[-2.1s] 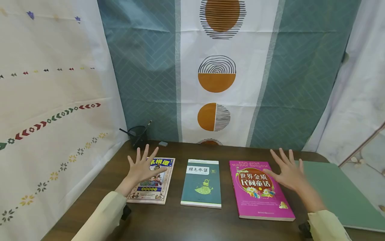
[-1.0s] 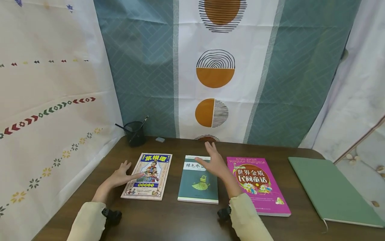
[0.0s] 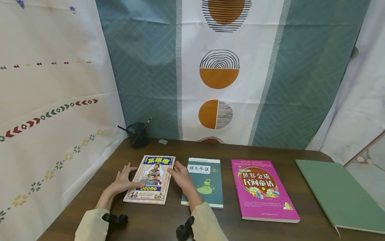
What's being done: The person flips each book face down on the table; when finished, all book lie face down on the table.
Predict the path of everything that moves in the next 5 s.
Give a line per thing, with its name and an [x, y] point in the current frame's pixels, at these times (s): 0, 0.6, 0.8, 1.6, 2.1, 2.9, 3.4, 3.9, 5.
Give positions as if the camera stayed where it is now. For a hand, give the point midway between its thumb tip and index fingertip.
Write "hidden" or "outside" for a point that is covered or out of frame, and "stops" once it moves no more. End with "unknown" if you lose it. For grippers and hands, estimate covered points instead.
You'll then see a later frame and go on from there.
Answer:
cream illustrated book: [151, 179] [151, 179] [151, 179] [150, 177] [150, 173] [167, 170] [174, 172] [175, 169] [175, 162]
left hand: [139, 177] [139, 178] [138, 177] [136, 170] [139, 162] [167, 153] [180, 157] [184, 161] [174, 157]
right hand: [172, 165] [170, 168] [169, 169] [169, 169] [167, 167] [172, 154] [180, 147] [185, 147] [187, 144]

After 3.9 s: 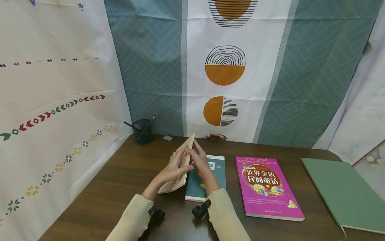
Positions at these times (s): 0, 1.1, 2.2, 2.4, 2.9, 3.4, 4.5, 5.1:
cream illustrated book: [179, 165] [179, 158] [183, 154] [182, 155] [178, 157] [173, 159] [164, 165] [161, 168]
left hand: [188, 157] [179, 153] [168, 150] [166, 149] [163, 151] [159, 154] [151, 159] [149, 162]
right hand: [189, 143] [192, 140] [201, 139] [200, 140] [197, 143] [191, 147] [180, 160] [177, 163]

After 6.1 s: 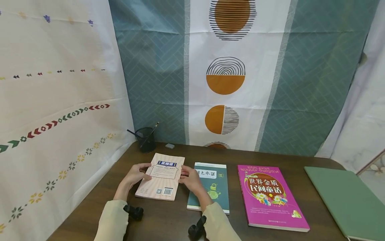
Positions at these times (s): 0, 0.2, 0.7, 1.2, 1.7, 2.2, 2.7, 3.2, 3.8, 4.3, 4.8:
teal book with white trim: [209, 187] [209, 187] [209, 187] [209, 187] [209, 187] [209, 186] [210, 185] [211, 184] [209, 180] [208, 177] [208, 171]
left hand: [148, 172] [148, 168] [174, 167] [189, 173] [196, 178] [197, 180] [196, 177] [198, 176] [197, 173] [196, 170] [197, 165]
right hand: [178, 174] [179, 171] [202, 164] [219, 163] [222, 167] [222, 170] [222, 169] [223, 169] [223, 168] [221, 163] [216, 157]

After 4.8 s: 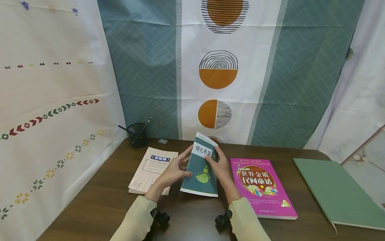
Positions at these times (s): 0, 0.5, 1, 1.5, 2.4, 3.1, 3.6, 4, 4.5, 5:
teal book with white trim: [202, 166] [201, 161] [203, 159] [203, 160] [202, 159] [202, 158] stops
left hand: [191, 160] [193, 157] [195, 157] [198, 158] [200, 159] [203, 160] [202, 158] [199, 156] [191, 154] [189, 153]
right hand: [209, 152] [205, 147] [200, 145] [199, 144] [201, 142] [205, 142] [209, 141] [212, 140] [218, 139] [221, 141]

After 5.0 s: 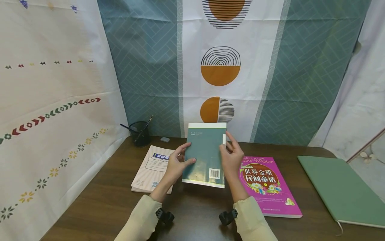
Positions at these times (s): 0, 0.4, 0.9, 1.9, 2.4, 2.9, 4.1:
teal book with white trim: [205, 155] [203, 155] [204, 158] [205, 166] [204, 170] [204, 172] [205, 173]
left hand: [191, 152] [189, 151] [190, 154] [191, 164] [190, 167] [189, 170] [198, 161]
right hand: [224, 139] [221, 140] [220, 142] [218, 151] [218, 156] [217, 159] [224, 151]

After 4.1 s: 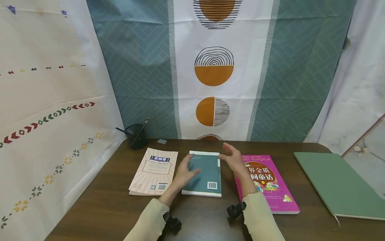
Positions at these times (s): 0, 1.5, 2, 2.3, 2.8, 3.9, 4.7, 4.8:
large magenta book: [261, 182] [261, 182] [261, 182] [261, 182] [261, 180] [256, 173] [252, 170] [252, 170]
left hand: [195, 162] [242, 183] [243, 182] [243, 179] [240, 178] [240, 174] stops
right hand: [220, 150] [269, 161] [269, 161] [270, 162] [270, 161] [264, 156] [248, 152] [245, 150]

